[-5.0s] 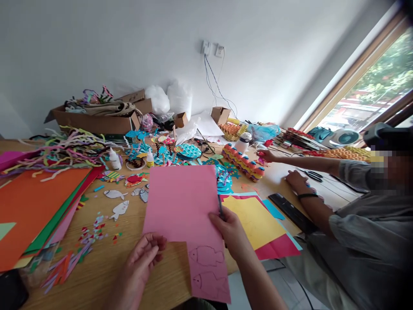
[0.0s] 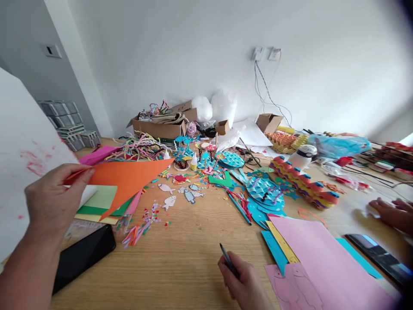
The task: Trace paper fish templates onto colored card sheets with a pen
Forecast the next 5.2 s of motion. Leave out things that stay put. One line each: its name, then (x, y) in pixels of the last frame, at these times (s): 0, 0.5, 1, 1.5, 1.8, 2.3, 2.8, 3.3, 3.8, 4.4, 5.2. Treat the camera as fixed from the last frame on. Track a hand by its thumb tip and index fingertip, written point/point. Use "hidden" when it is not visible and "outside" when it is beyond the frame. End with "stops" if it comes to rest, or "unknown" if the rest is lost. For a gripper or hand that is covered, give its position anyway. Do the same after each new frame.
orange card sheet: (119, 179) (149, 181) (222, 236) (234, 242) (235, 256) (235, 259) (238, 256) (234, 255) (233, 250) stops
dark pen: (229, 261) (234, 220) (260, 229) (292, 241) (307, 259) (291, 261) (295, 261) (291, 265) (295, 270) (226, 249) (216, 260)
left hand: (92, 167)/(91, 165) (110, 165)/(112, 154) (178, 163)/(190, 154) (164, 195)/(167, 193) (170, 223)/(169, 209) (173, 223)/(180, 216) (165, 243)/(173, 228) (155, 232)/(159, 219) (164, 246)/(165, 251) (159, 253)/(165, 252) (161, 255)/(167, 259)
right hand: (218, 264)/(222, 274) (222, 216)/(219, 211) (207, 237)/(192, 239) (274, 245)/(273, 238) (286, 257)/(286, 247) (281, 259)/(277, 260) (285, 263)/(281, 266) (281, 263)/(281, 270) (284, 269)/(280, 273) (227, 256)/(225, 266) (221, 267)/(219, 280)

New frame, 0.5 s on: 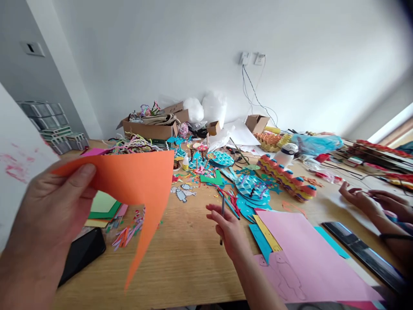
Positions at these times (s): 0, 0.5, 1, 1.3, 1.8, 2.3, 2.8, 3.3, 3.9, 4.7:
orange card sheet: (139, 181) (209, 229) (221, 235) (224, 249) (225, 253) (228, 250) (225, 249) (223, 244) stops
dark pen: (223, 215) (245, 222) (273, 230) (287, 246) (275, 249) (278, 249) (275, 254) (277, 257) (215, 243) (207, 254)
left hand: (97, 164)/(100, 154) (163, 160)/(174, 152) (152, 193)/(156, 190) (161, 221)/(160, 208) (165, 222)/(172, 215) (157, 243)/(165, 227) (147, 232)/(152, 220) (155, 244)/(157, 250) (151, 251)/(157, 251) (152, 254)/(158, 257)
right hand: (211, 212)/(208, 208) (196, 232)/(183, 236) (257, 234)/(258, 229) (268, 245)/(269, 237) (266, 249)/(262, 250) (269, 252)/(267, 255) (266, 253)/(267, 259) (267, 257)/(264, 261) (216, 249)/(214, 259) (210, 261)/(209, 273)

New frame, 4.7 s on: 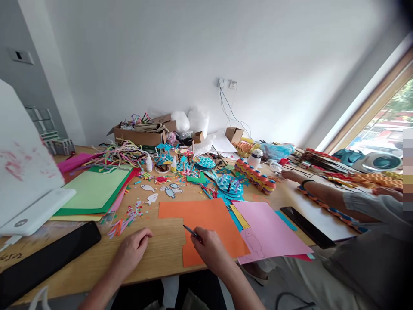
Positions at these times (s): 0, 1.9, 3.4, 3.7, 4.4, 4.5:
dark pen: (192, 232) hidden (207, 209) (209, 220) (209, 223) (212, 214)
left hand: (146, 237)/(151, 240) (160, 178)/(164, 175) (160, 185)/(161, 179) (166, 192)/(171, 186) (173, 187)/(173, 189) (175, 189)/(176, 192)
right hand: (195, 237)/(195, 246) (213, 200)/(203, 206) (195, 209)/(196, 213) (198, 225)/(198, 226) (203, 230)/(201, 230) (203, 219)/(202, 220)

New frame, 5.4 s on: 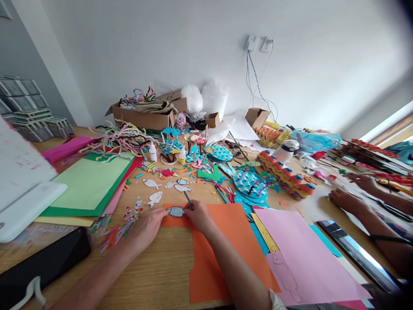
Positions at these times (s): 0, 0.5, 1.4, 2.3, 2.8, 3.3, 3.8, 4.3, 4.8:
dark pen: (189, 201) (190, 204) (182, 213) (171, 222) (181, 189) (187, 193) (209, 211) (199, 197) (194, 211)
striped paper fish template: (176, 211) (178, 209) (172, 217) (176, 210) (179, 187) stops
left hand: (160, 217)/(171, 218) (156, 223)/(171, 221) (162, 222)/(173, 220) (160, 223)/(172, 221) (151, 203)/(158, 196) (152, 200)/(157, 193) stops
right hand: (187, 212)/(183, 211) (186, 216)/(181, 212) (179, 228)/(177, 223) (182, 224)/(177, 223) (191, 191)/(187, 191) (194, 197)/(193, 198) (213, 217)/(210, 217) (202, 202)/(200, 203) (197, 216)/(195, 218)

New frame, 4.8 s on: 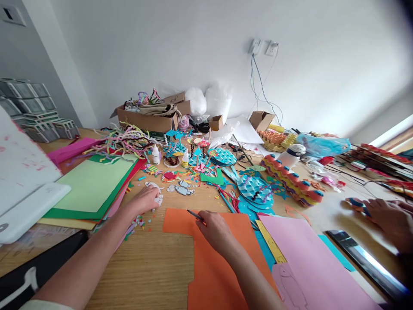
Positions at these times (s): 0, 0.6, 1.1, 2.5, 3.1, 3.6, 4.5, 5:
dark pen: (196, 216) (196, 221) (200, 216) (180, 209) (180, 213) (177, 217) stops
white paper fish template with fins: (159, 200) (158, 197) (163, 197) (173, 219) stops
left hand: (154, 203)/(158, 200) (153, 201)/(159, 197) (162, 195)/(163, 191) (162, 226)/(174, 224) (166, 225)/(173, 224) (167, 228)/(173, 223) (166, 228)/(174, 225) (165, 225)/(174, 223)
right hand: (200, 222)/(197, 224) (201, 226)/(198, 229) (201, 224)/(197, 227) (182, 218)/(179, 221) (180, 226)/(179, 222) (179, 232)/(174, 224) stops

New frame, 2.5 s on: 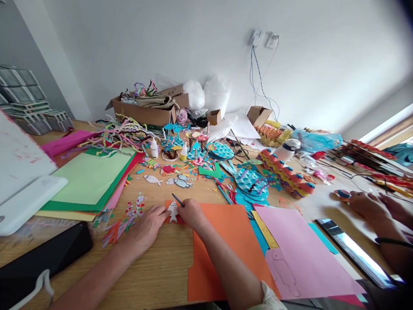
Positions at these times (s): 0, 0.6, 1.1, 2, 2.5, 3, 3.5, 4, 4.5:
dark pen: (179, 201) (180, 204) (176, 209) (175, 211) (175, 210) (193, 201) (195, 200) (197, 208) (241, 212)
right hand: (181, 210)/(178, 213) (180, 217)/(178, 214) (179, 223)/(174, 215) (176, 222)/(173, 216) (177, 222)/(174, 216) (190, 210)/(187, 206) (190, 211)/(188, 210) (199, 217)/(195, 209) (238, 217)/(237, 212)

